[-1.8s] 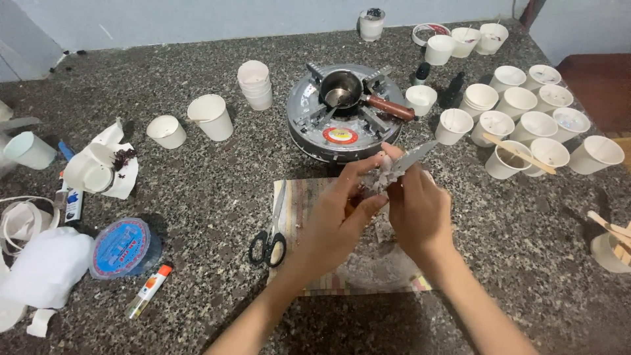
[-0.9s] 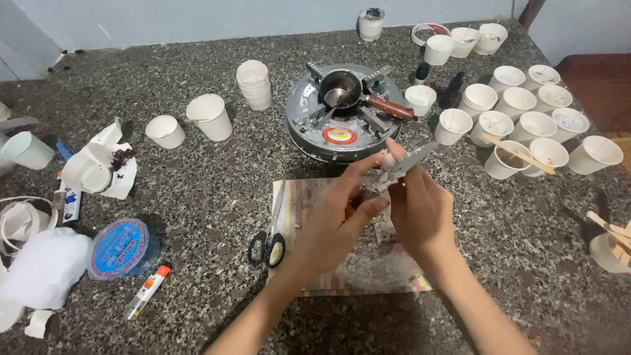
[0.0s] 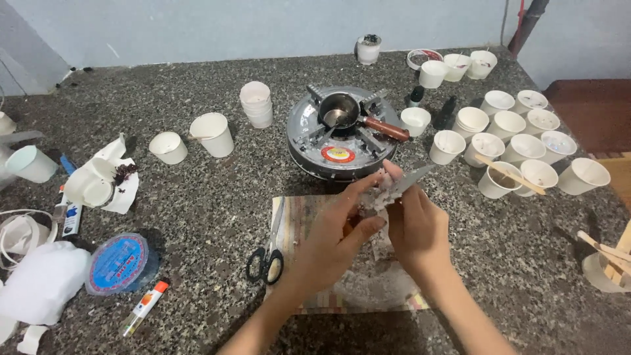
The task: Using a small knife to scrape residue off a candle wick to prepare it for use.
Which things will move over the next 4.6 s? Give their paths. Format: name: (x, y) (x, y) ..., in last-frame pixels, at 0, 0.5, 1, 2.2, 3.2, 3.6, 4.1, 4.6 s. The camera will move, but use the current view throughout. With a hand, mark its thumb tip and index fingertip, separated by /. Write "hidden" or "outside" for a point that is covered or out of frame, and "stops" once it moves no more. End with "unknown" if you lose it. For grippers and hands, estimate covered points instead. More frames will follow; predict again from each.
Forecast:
small knife with yellow handle: (378, 205) (377, 202) (373, 198) (368, 206) (366, 194) (365, 194) (361, 221) (363, 225)
left hand: (382, 216)/(382, 177) (379, 217)/(378, 176) (374, 211)/(375, 181) (366, 204)/(376, 175) (365, 204)/(371, 179) (365, 201)/(375, 174) (364, 197)/(377, 183) (370, 204)/(370, 199)
right hand: (389, 197)/(385, 175) (390, 199)/(387, 177) (377, 196)/(383, 201) (402, 179)/(386, 163) (390, 193)/(383, 183) (373, 204)/(383, 182) (383, 203)/(385, 166) (382, 204)/(393, 184)

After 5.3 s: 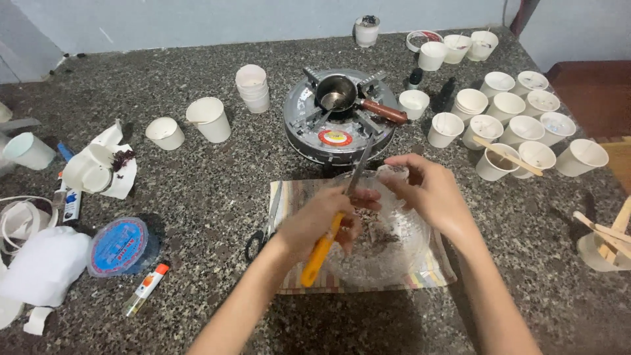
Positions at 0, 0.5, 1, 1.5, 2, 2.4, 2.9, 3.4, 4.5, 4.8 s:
small knife with yellow handle: (345, 202) (345, 209) (347, 175) (344, 184) (352, 215) (357, 224) (382, 220) (383, 225) (382, 219) (376, 213)
speckled white candle piece: (391, 177) (386, 179) (383, 170) (379, 179) (379, 214) (385, 206) (413, 194) (418, 199) (413, 201) (407, 206)
left hand: (355, 210)/(375, 203) (357, 225)/(357, 202) (354, 182)/(360, 149) (355, 196)/(353, 154) (356, 231)/(366, 220) (361, 227)/(363, 198) (397, 233)/(396, 183) (397, 233)/(401, 186) (397, 226)/(397, 192) (390, 221)/(392, 190)
right hand: (387, 183)/(387, 168) (372, 192)/(383, 179) (377, 181)/(392, 166) (377, 191)/(392, 173) (379, 210)/(370, 216) (401, 195)/(381, 209) (426, 169)/(406, 183) (428, 171)/(411, 178) (419, 172)/(410, 192) (415, 175)/(398, 196)

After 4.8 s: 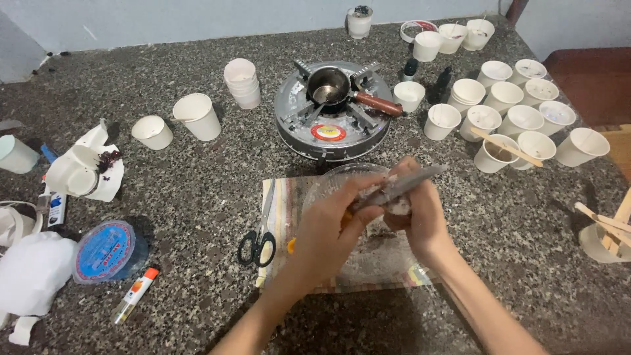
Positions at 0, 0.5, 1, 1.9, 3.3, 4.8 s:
small knife with yellow handle: (365, 202) (375, 218) (375, 213) (361, 199) (373, 208) (375, 215)
left hand: (379, 210)/(381, 179) (386, 227)/(389, 177) (389, 223)/(388, 181) (375, 201)/(376, 176) (387, 214)/(388, 177) (386, 226)/(390, 179)
right hand: (405, 164)/(388, 185) (423, 161)/(404, 178) (424, 163)/(404, 178) (405, 170)/(386, 186) (414, 162)/(409, 185) (430, 162)/(408, 176)

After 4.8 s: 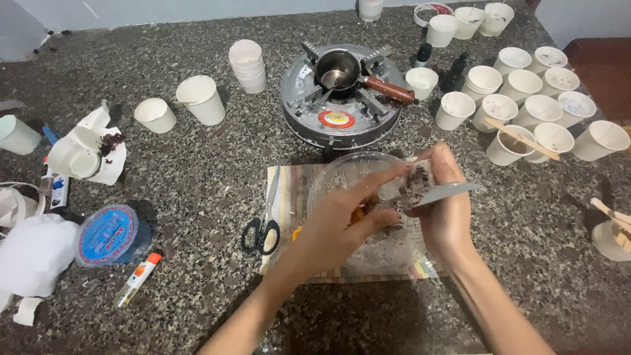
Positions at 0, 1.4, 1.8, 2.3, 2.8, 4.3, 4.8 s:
small knife with yellow handle: (385, 205) (389, 210) (381, 200) (382, 198) (380, 196) (379, 190) (374, 188)
speckled white candle piece: (419, 182) (426, 181) (420, 185) (418, 184) (418, 184) (401, 169) (413, 168)
left hand: (396, 217)/(402, 168) (402, 223)/(403, 172) (396, 214)/(402, 174) (395, 207)/(400, 176) (394, 202)/(399, 176) (375, 189)/(384, 155) (376, 189)/(388, 168)
right hand: (443, 151)/(419, 166) (446, 150)/(421, 170) (440, 150)/(416, 167) (435, 151)/(412, 170) (432, 148)/(407, 167) (428, 153)/(409, 154) (444, 148)/(414, 156)

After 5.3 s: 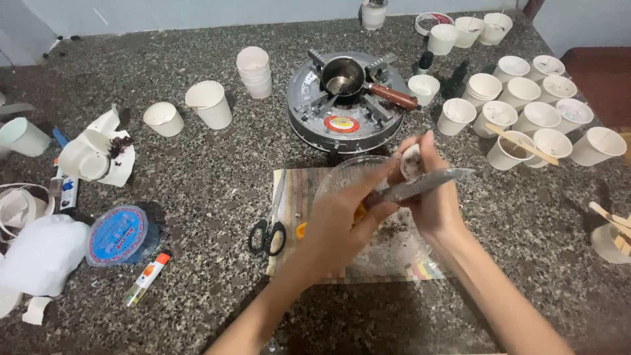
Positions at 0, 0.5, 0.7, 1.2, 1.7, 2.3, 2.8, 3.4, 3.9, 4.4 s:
small knife with yellow handle: (382, 199) (382, 196) (379, 195) (385, 201) (383, 198) (378, 192) (370, 187) (386, 204) (385, 201) (382, 200)
speckled white candle piece: (413, 166) (417, 167) (413, 169) (421, 169) (416, 171) (408, 178) (398, 186) (421, 169) (417, 170) (415, 172)
left hand: (392, 209)/(395, 164) (394, 205)/(398, 161) (392, 203)/(397, 161) (394, 210)/(401, 167) (397, 206)/(401, 162) (388, 202)/(392, 163) (381, 195)/(383, 170) (398, 212)/(401, 166) stops
right hand: (432, 133)/(396, 152) (445, 140)/(409, 155) (438, 141)/(404, 161) (444, 139)/(414, 156) (434, 141)/(408, 158) (416, 151)/(396, 168) (403, 156)/(383, 178) (436, 140)/(415, 156) (431, 142)/(410, 159) (430, 143)/(409, 163)

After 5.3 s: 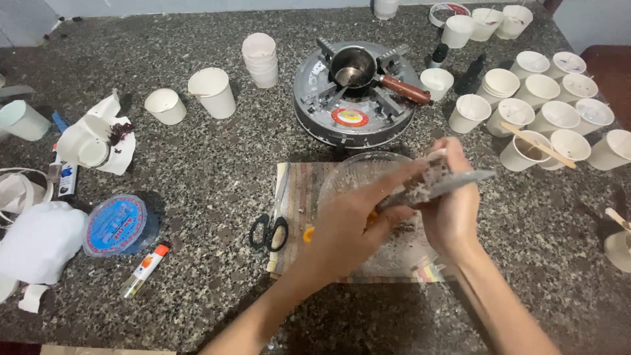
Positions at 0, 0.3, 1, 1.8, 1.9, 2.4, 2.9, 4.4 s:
small knife with yellow handle: (396, 200) (397, 201) (394, 198) (397, 202) (397, 202) (384, 187) (395, 200) (385, 188)
speckled white candle piece: (436, 169) (441, 165) (429, 171) (434, 166) (434, 166) (420, 174) (431, 167) (417, 181)
left hand: (407, 211)/(414, 168) (410, 215)/(416, 168) (407, 209)/(411, 163) (411, 213)/(413, 162) (412, 213)/(413, 162) (400, 198)/(402, 155) (411, 211)/(411, 160) (398, 198)/(399, 167)
right hand: (454, 142)/(429, 156) (469, 142)/(439, 152) (448, 142)/(422, 157) (443, 136)/(428, 155) (442, 136)/(430, 154) (427, 148)/(420, 169) (433, 141)/(427, 157) (412, 151)/(410, 170)

